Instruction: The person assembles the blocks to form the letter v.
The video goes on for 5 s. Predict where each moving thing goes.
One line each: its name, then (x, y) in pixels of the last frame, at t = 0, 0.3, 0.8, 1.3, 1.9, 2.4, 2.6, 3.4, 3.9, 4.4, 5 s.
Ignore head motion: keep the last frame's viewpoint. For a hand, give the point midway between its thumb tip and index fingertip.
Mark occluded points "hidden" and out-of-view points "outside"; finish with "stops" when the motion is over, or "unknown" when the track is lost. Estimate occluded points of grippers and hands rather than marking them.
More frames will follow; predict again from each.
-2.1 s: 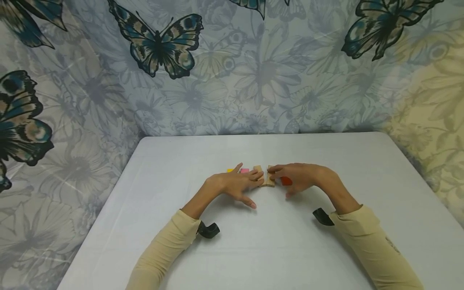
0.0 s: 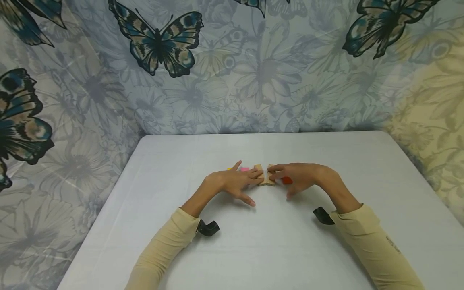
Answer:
orange block: (286, 178) (286, 178) (286, 178) (286, 178) (286, 178) (285, 175) (285, 176) (286, 168) (279, 151) (273, 153) (273, 157)

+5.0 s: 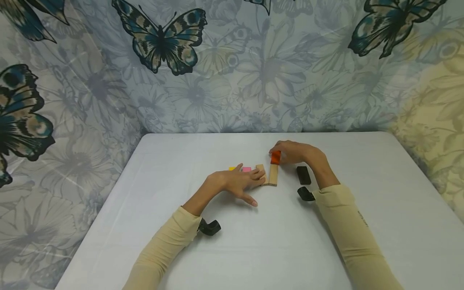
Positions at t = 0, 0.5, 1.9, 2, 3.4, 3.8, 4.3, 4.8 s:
right hand: (281, 159) (282, 161) (280, 163) (280, 163) (293, 163) (305, 178) stops

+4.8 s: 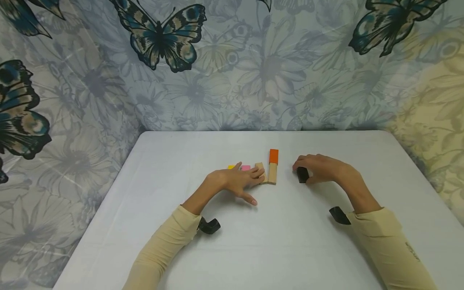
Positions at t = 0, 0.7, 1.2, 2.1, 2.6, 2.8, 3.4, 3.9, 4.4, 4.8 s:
dark brown block: (303, 174) (296, 156) (281, 140) (275, 143) stops
right hand: (306, 179) (301, 159) (285, 143) (282, 144) (282, 146) (282, 146) (281, 147) (283, 146) (286, 155) (286, 157)

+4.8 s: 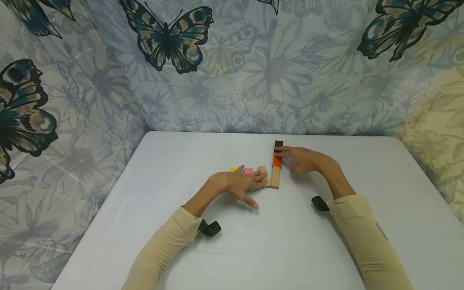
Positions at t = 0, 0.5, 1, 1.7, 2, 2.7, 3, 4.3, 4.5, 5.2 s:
pink block: (249, 173) (249, 173) (249, 173) (249, 176) (249, 168) (260, 152) (260, 157) stops

